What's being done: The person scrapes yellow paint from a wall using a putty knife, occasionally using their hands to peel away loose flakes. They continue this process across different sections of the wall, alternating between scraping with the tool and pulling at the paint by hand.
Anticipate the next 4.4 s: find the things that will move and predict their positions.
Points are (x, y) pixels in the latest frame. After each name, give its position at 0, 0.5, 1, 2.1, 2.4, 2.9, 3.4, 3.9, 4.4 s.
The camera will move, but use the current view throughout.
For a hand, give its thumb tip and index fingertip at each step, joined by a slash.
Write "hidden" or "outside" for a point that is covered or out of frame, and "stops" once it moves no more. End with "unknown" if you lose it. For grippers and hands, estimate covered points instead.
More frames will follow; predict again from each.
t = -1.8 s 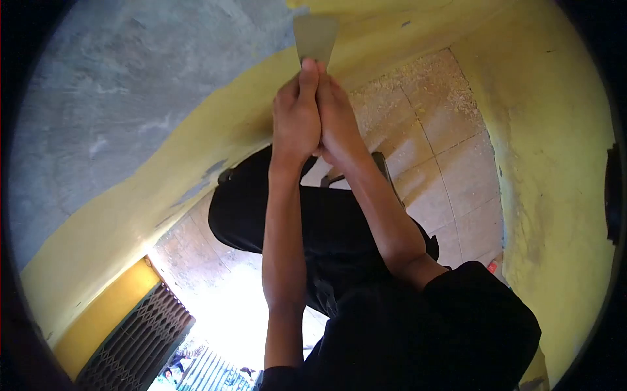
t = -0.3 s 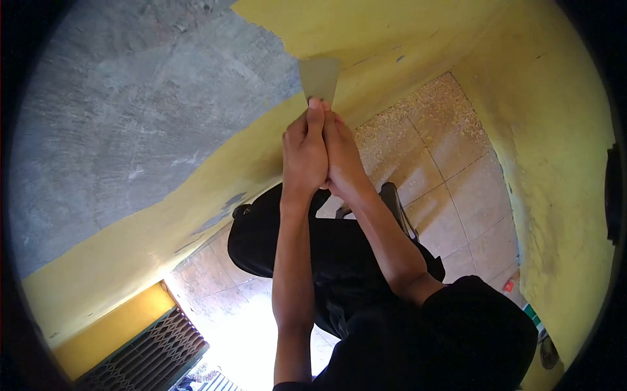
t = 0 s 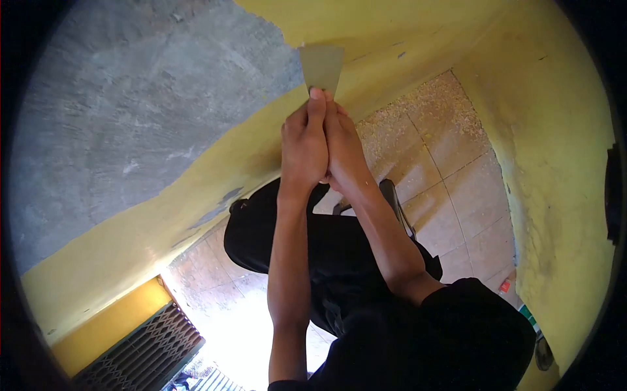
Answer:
metal putty knife: (321, 79) (322, 82) (321, 87) (319, 75) (314, 82) (312, 71) (316, 60) stops
left hand: (314, 89)/(335, 115) (312, 91)/(335, 113) (314, 91)/(336, 114) (312, 85)/(340, 113) (307, 92)/(336, 119) (304, 85)/(332, 110) (306, 75)/(335, 101) (308, 75)/(339, 105) (307, 72)/(340, 103)
right hand: (334, 96)/(306, 114) (331, 94)/(304, 113) (334, 91)/(304, 109) (327, 88)/(300, 110) (324, 95)/(297, 115) (317, 96)/(292, 115) (330, 85)/(300, 106) (331, 81)/(299, 103) (328, 76)/(294, 98)

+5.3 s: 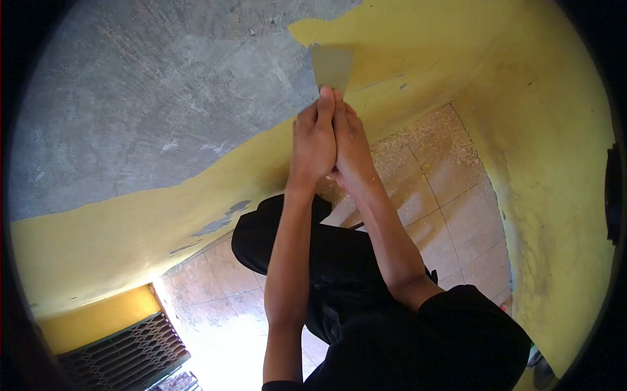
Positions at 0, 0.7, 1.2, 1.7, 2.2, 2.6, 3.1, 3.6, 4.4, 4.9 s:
metal putty knife: (332, 79) (335, 80) (333, 79) (330, 65) (332, 76) (328, 78) (330, 73) (335, 72) (333, 53) (330, 72)
left hand: (323, 89)/(344, 115) (327, 84)/(355, 112) (325, 88)/(350, 114) (323, 74)/(348, 105) (325, 83)/(353, 116) (321, 82)/(348, 112) (322, 79)/(353, 106) (330, 71)/(356, 102) (324, 63)/(353, 96) (322, 79)/(353, 111)
right hand: (348, 92)/(320, 109) (343, 87)/(316, 105) (347, 89)/(318, 108) (340, 86)/(313, 108) (340, 93)/(316, 117) (336, 92)/(308, 113) (340, 81)/(315, 103) (349, 76)/(324, 95) (347, 71)/(319, 92) (346, 88)/(321, 104)

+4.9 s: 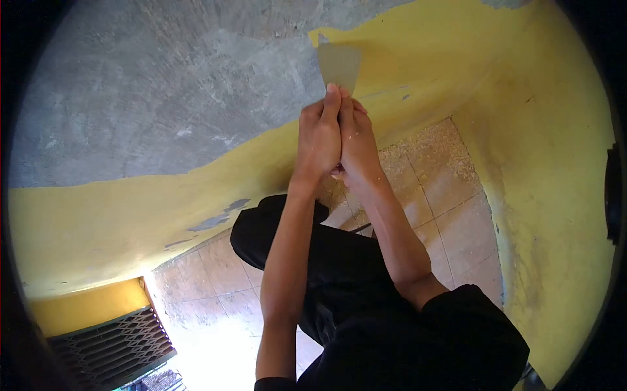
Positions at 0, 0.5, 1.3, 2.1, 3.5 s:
metal putty knife: (339, 77) (336, 79) (337, 63) (334, 69) (346, 65)
left hand: (333, 83)/(357, 114) (328, 85)/(355, 115) (328, 70)/(354, 100) (329, 79)/(356, 110) (339, 69)/(361, 100)
right hand: (352, 93)/(329, 106) (341, 95)/(316, 115) (345, 81)/(320, 102) (347, 84)/(319, 106) (351, 82)/(323, 106)

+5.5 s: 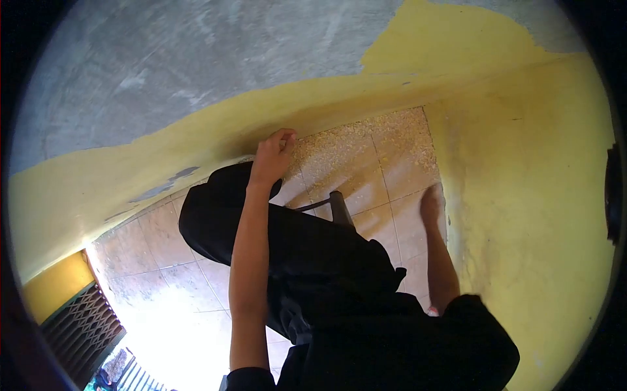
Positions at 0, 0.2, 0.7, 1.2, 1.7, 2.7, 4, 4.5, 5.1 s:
metal putty knife: hidden (399, 235) (385, 85) (424, 261) (370, 161) (349, 96) (358, 89) (354, 89) (362, 82)
left hand: (292, 140)/(292, 133) (280, 148)/(279, 144) (281, 145)/(281, 140) (281, 148)/(280, 145) (294, 145)/(294, 141) (350, 103)/(351, 123) (353, 94)/(352, 116) (349, 94)/(347, 112) (356, 90)/(356, 116)
right hand: (438, 197)/(441, 197) (401, 244)/(404, 244) (383, 133)/(389, 121) (420, 264)/(420, 263) (369, 163)/(371, 166) (353, 111)/(322, 117) (360, 104)/(331, 106) (360, 103)/(329, 107) (365, 99)/(334, 105)

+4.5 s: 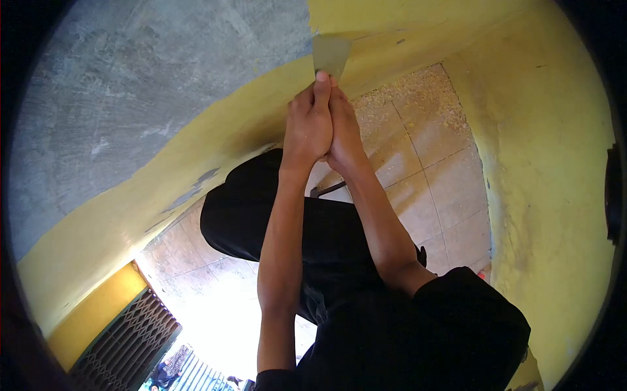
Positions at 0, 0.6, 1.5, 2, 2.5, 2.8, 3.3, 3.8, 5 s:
metal putty knife: (329, 65) (331, 57) (325, 56) (327, 56) (334, 44) (333, 63) (335, 57) (336, 65) (338, 66)
left hand: (320, 74)/(331, 91) (321, 68)/(338, 95) (317, 61)/(337, 92) (318, 60)/(341, 93) (325, 57)/(344, 87) (326, 69)/(341, 95) (326, 68)/(341, 97) (325, 72)/(339, 93) (332, 70)/(343, 87)
right hand: (339, 79)/(308, 91) (339, 75)/(308, 89) (337, 69)/(305, 86) (338, 69)/(305, 89) (346, 65)/(311, 84) (343, 75)/(314, 89) stops

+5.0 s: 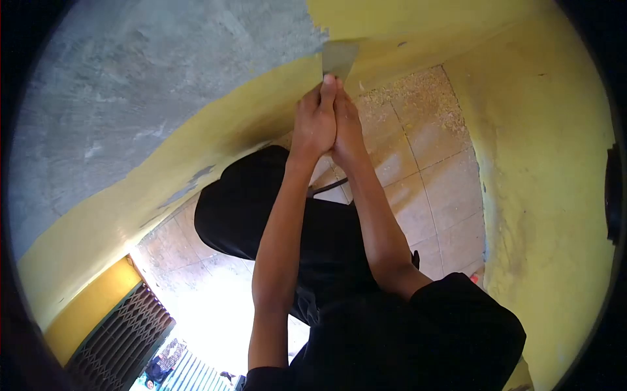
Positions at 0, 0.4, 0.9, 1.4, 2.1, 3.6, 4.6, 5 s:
metal putty knife: (337, 68) (340, 57) (347, 55) (343, 60) (346, 55) (349, 48) (336, 58) (347, 47)
right hand: (345, 80)/(317, 92) (346, 77)/(315, 91) (348, 76)/(322, 81) (346, 75)/(321, 82) (354, 73)/(321, 80) (354, 70)/(319, 78) (344, 74)/(316, 80) (350, 68)/(318, 72)

